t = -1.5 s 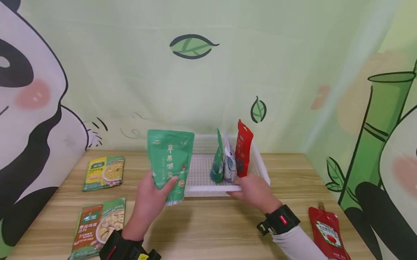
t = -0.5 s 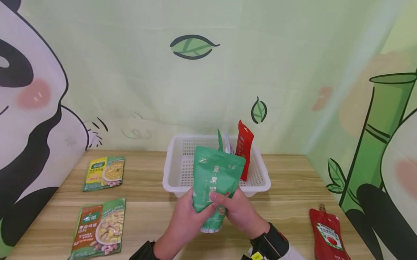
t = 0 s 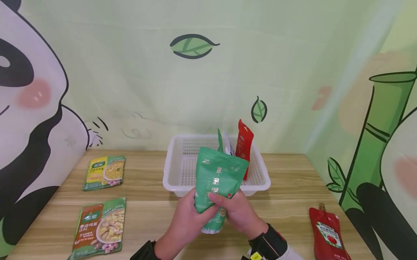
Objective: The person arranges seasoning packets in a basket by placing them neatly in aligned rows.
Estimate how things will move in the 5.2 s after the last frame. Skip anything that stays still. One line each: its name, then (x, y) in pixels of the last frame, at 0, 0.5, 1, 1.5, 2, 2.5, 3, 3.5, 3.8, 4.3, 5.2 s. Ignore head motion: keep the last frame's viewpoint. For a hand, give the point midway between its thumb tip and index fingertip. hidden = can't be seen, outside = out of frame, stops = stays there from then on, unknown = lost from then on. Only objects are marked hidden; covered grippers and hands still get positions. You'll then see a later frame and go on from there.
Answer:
green salt pouch with white lettering: (218, 188) (222, 185) (225, 178) (217, 178) (205, 184) (201, 182) (203, 181) (203, 178) (200, 177) (201, 162) (201, 154)
left hand: (215, 193) (214, 190) (209, 181) (222, 185) (222, 183) (208, 181) (201, 181) (200, 183) (199, 180) (198, 163) (200, 149)
right hand: (207, 180) (211, 175) (213, 172) (205, 181) unknown

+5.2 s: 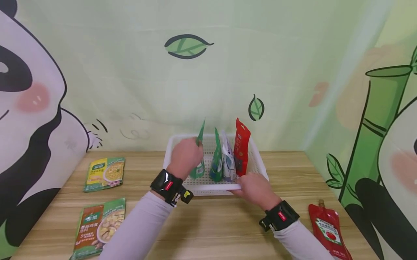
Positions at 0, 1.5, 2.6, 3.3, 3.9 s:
green salt pouch with white lettering: (199, 153) (205, 157) (205, 159) stops
left hand: (197, 148) (204, 159) (202, 165) (199, 187) (197, 186)

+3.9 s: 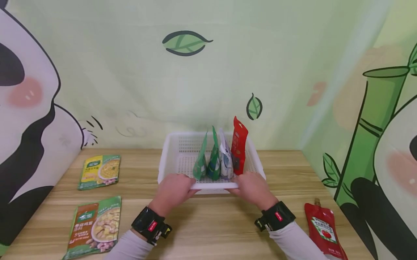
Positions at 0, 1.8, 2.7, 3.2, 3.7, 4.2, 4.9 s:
red Heinz ketchup pouch: (323, 229) (320, 226) (318, 224) (316, 223) (315, 219) (311, 221) (288, 214)
right hand: (228, 184) (313, 227) unknown

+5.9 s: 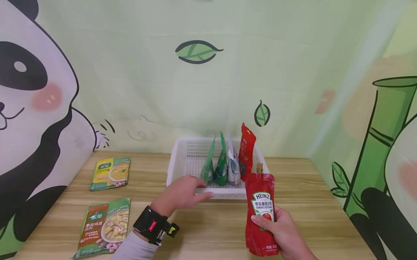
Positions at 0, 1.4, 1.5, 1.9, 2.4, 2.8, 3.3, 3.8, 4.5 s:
red Heinz ketchup pouch: (261, 212) (236, 205) (236, 206) (238, 210) (234, 204) (231, 190) (230, 178) (223, 177) (220, 183)
left hand: (208, 188) (232, 182) (232, 182) (235, 183) (230, 177) (223, 165) (229, 168) (228, 168) (216, 169)
right hand: (250, 203) (227, 198) (227, 198) (228, 205) (224, 199) (220, 187) (220, 185) (219, 184) (212, 187)

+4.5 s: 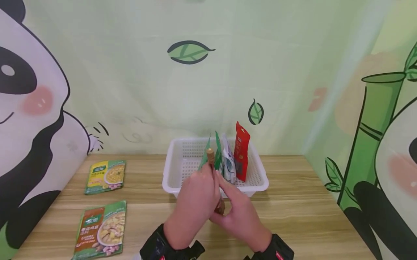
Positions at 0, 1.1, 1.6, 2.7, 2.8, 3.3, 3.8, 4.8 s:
red Heinz ketchup pouch: (216, 183) (195, 167) (189, 153) (191, 159) (191, 161) stops
left hand: (212, 169) (196, 150) (191, 139) (192, 148) (192, 150) (191, 152) (190, 150) (100, 176)
right hand: (208, 187) (231, 191) (231, 188) stops

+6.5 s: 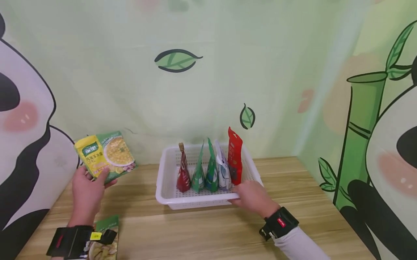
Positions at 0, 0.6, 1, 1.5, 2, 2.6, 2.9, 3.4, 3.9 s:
yellow and green corn soup packet: (106, 157) (180, 173) (197, 187) (206, 194) (207, 195) (212, 187) stops
left hand: (112, 163) (174, 178) (188, 191) (196, 197) (196, 197) (203, 194) stops
right hand: (227, 195) (214, 188) (207, 196) (207, 200) (209, 200) (211, 195) stops

